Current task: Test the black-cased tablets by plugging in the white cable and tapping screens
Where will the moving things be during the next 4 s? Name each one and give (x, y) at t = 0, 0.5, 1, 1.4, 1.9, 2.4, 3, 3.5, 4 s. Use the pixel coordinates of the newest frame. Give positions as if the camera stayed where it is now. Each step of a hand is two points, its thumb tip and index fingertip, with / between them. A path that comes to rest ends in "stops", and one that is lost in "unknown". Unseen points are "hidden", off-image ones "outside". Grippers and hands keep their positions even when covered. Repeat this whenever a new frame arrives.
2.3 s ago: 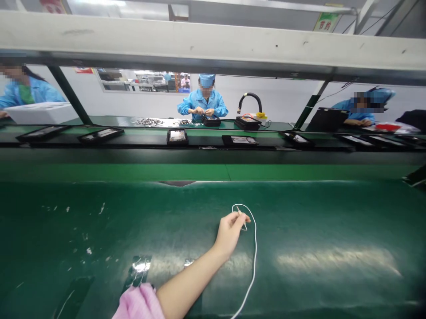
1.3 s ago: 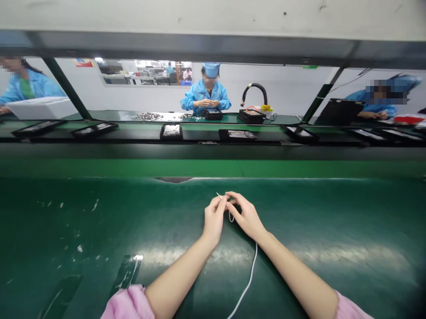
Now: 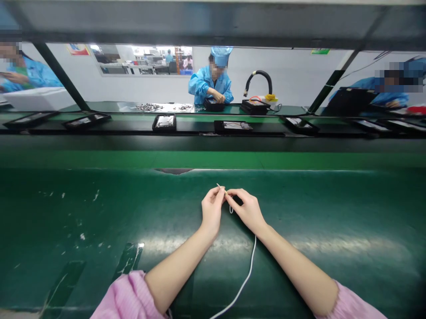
left hand: (225, 188)/(223, 189) (227, 189)/(226, 189) (228, 189)/(226, 190) (228, 189)/(227, 193) (228, 189)/(228, 195) (227, 189)/(227, 191) (223, 187)/(223, 192) (228, 190)/(228, 195) (234, 192)/(232, 191)
right hand: (227, 194)/(224, 197) (225, 194)/(222, 198) (225, 193)/(226, 203) (226, 193)/(227, 206) (226, 194)/(228, 207) (223, 195)/(230, 210) (220, 198)/(223, 210) (224, 201)/(223, 212) (228, 194)/(230, 204)

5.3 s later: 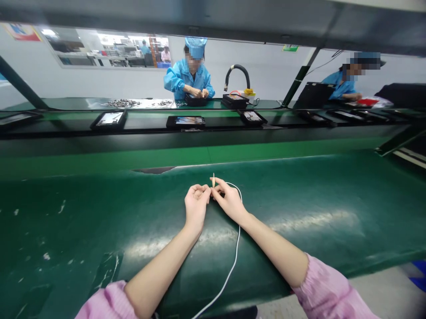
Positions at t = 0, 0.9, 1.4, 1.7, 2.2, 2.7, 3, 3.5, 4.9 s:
left hand: (213, 189)/(201, 189) (211, 186)/(209, 185) (201, 181)/(208, 192) (209, 183)/(211, 197) (210, 184)/(212, 199) (209, 183)/(210, 199) (207, 182)/(211, 191) (224, 193)/(220, 195) (218, 190)/(218, 197)
right hand: (212, 190)/(207, 181) (213, 187)/(211, 186) (211, 188)/(209, 186) (215, 184)/(214, 184) (215, 185)/(214, 184) (214, 185)/(214, 184) (216, 184)/(217, 183) (220, 179)/(213, 187) (216, 180)/(224, 192)

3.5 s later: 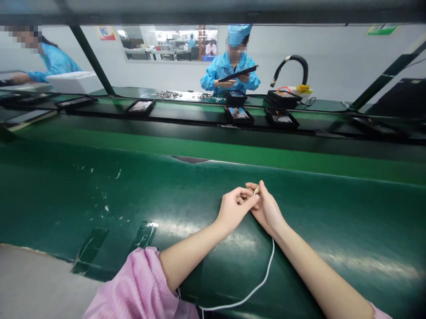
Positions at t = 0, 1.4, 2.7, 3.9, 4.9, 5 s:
left hand: (261, 198)/(255, 199) (256, 192)/(253, 200) (259, 193)/(253, 207) (260, 196)/(253, 209) stops
right hand: (260, 181)/(247, 188) (256, 182)/(260, 197) (263, 180)/(258, 195) (251, 185)/(256, 203) (257, 181)/(264, 200) (257, 180)/(264, 200)

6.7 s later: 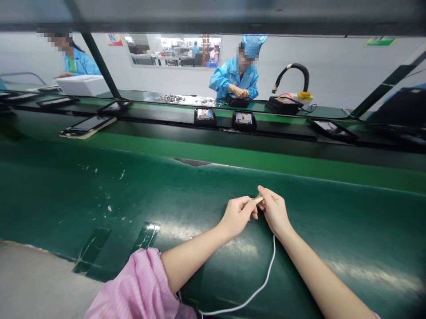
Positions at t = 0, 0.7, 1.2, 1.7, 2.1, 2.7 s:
left hand: (257, 202)/(254, 214) (255, 195)/(252, 210) (255, 194)/(253, 209) (255, 195)/(254, 209) (256, 195)/(254, 209) (243, 188)/(246, 198)
right hand: (258, 185)/(264, 204) (252, 190)/(252, 200) (252, 188)/(255, 204) (251, 188)/(249, 184) (251, 188)/(247, 186) (255, 187)/(257, 184)

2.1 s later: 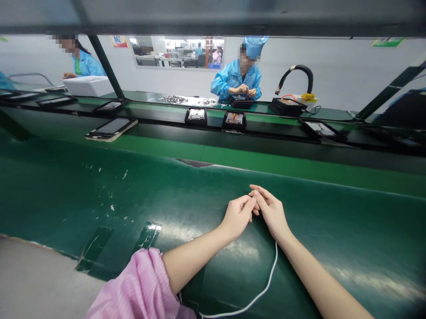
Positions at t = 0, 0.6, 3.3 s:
white cable: (276, 248) (277, 245) (249, 203)
left hand: (259, 197)/(256, 211) (246, 190)/(249, 200) unknown
right hand: (253, 191)/(249, 188) (258, 189)/(259, 186) (256, 187)/(259, 188)

